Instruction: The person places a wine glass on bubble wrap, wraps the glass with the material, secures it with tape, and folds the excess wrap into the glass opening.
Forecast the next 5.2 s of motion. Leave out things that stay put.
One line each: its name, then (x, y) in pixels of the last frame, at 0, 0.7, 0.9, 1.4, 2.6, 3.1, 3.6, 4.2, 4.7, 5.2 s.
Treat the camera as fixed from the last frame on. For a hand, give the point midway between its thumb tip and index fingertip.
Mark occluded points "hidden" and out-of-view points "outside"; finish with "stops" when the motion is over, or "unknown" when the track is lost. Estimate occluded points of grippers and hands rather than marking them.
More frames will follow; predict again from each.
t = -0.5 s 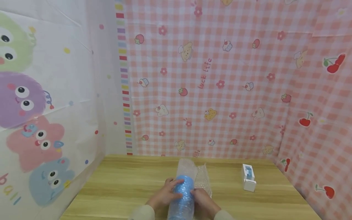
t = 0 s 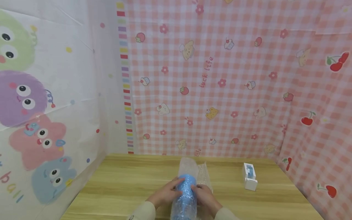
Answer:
left hand: (183, 182) (185, 182) (188, 184) (192, 185) (186, 185) (187, 185) (187, 184) (184, 182) (184, 183) (178, 179)
right hand: (193, 183) (192, 184) (194, 185) (196, 187) (193, 189) (200, 194) (198, 193) (198, 187) (197, 184) (188, 181)

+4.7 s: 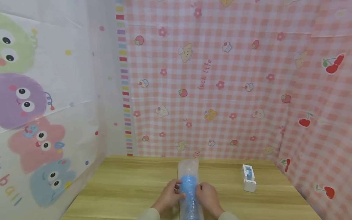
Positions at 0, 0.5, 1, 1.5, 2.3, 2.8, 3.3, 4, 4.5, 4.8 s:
blue glass in bubble wrap: (189, 195) (185, 194) (183, 195) stops
left hand: (183, 185) (177, 181) (178, 186) (173, 181) (180, 182) stops
right hand: (196, 186) (187, 183) (183, 185) (179, 189) (180, 191) (183, 200) (180, 194) (184, 195) (205, 181) (228, 168)

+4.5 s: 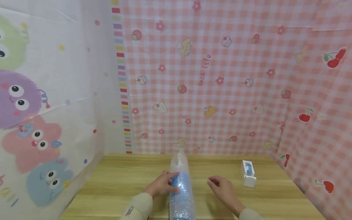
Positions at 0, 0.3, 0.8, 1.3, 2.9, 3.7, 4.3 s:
right hand: (205, 177) (228, 165) (250, 159) (252, 170) (249, 174) (248, 168) (250, 165)

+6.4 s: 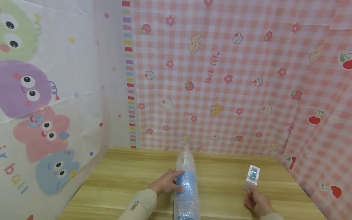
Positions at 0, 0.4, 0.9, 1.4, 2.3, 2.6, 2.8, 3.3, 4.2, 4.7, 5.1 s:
right hand: (244, 185) (239, 185) (225, 177) (207, 173) (191, 178) (191, 178) (190, 178) (193, 181) (192, 183) (187, 181) (188, 180)

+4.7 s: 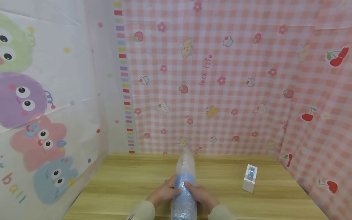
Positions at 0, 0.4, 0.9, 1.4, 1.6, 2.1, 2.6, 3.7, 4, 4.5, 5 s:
blue glass in bubble wrap: (185, 193) (184, 192) (188, 191) (190, 180) (190, 178) (192, 175) (193, 176) stops
right hand: (186, 184) (187, 183) (190, 180) (193, 168) (191, 167) (191, 167) (194, 160) (191, 163) (192, 161) (192, 160) (192, 164)

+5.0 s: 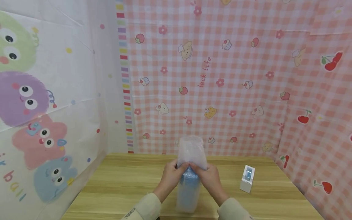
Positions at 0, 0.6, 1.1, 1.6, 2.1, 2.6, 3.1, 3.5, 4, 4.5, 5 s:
left hand: (187, 161) (188, 166) (187, 163) (187, 166) (187, 171) (184, 171) (181, 169) (186, 175) (185, 181) (186, 163) (187, 165)

